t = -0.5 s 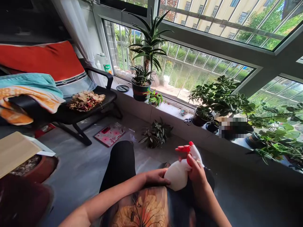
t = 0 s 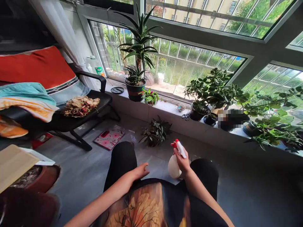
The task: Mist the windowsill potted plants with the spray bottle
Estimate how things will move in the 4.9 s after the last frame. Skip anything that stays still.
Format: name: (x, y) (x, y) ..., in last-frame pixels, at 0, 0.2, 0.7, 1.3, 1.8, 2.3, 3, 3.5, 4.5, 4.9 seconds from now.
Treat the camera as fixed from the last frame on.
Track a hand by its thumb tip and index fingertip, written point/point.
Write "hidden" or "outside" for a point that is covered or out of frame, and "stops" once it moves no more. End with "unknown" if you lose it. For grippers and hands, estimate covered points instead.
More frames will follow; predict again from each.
white spray bottle with red nozzle: (176, 161) (175, 164) (175, 161) (173, 162) (172, 161) (169, 159) (164, 159) (163, 164) (173, 158) (171, 160)
right hand: (175, 148)/(175, 141) (172, 152)/(172, 147) (172, 156)/(171, 154) (169, 159)/(169, 160) (169, 158)/(169, 159) (166, 156)/(166, 159) (161, 158)/(160, 157) (159, 164)/(159, 164) (170, 156)/(170, 158) (169, 160)/(170, 162)

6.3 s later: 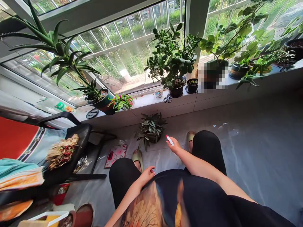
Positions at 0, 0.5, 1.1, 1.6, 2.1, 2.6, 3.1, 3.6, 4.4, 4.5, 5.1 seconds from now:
white spray bottle with red nozzle: (172, 144) (174, 145) (176, 149) (175, 145) (173, 140) (174, 147) (165, 146) (158, 146) (155, 155) (154, 155) (154, 158)
left hand: (155, 173)/(156, 169) (155, 174)/(155, 169) (155, 174)/(155, 169) (155, 173)/(155, 169) (143, 164)/(142, 157) (125, 177)/(118, 171) (121, 179)/(116, 173) (117, 183)/(112, 176) (112, 192)/(107, 185) stops
right hand: (168, 141)/(168, 143) (169, 140)/(170, 141) (171, 141)/(171, 143) (170, 141)/(172, 142) (169, 138)/(170, 139) (167, 134)/(167, 135) (155, 134)/(158, 135) (145, 135)/(149, 135) (140, 144)/(144, 144) (140, 145)/(144, 144) unknown

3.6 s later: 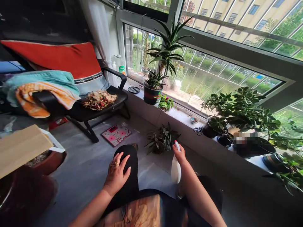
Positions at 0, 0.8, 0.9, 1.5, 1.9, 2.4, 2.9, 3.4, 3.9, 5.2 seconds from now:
white spray bottle with red nozzle: (176, 165) (167, 169) (166, 169) (164, 171) (163, 173) (162, 172) (174, 176) (177, 182) (176, 182) (178, 171)
left hand: (128, 166)/(129, 156) (120, 170)/(121, 160) (120, 170)/(121, 160) (120, 170)/(121, 160) (121, 170)/(122, 160) (121, 169)/(123, 159) (124, 168)/(124, 158) (128, 166)/(129, 157) (133, 165)/(134, 156) (136, 164)/(135, 155)
right hand: (173, 146)/(174, 148) (161, 148)/(163, 150) (161, 148)/(162, 150) unknown

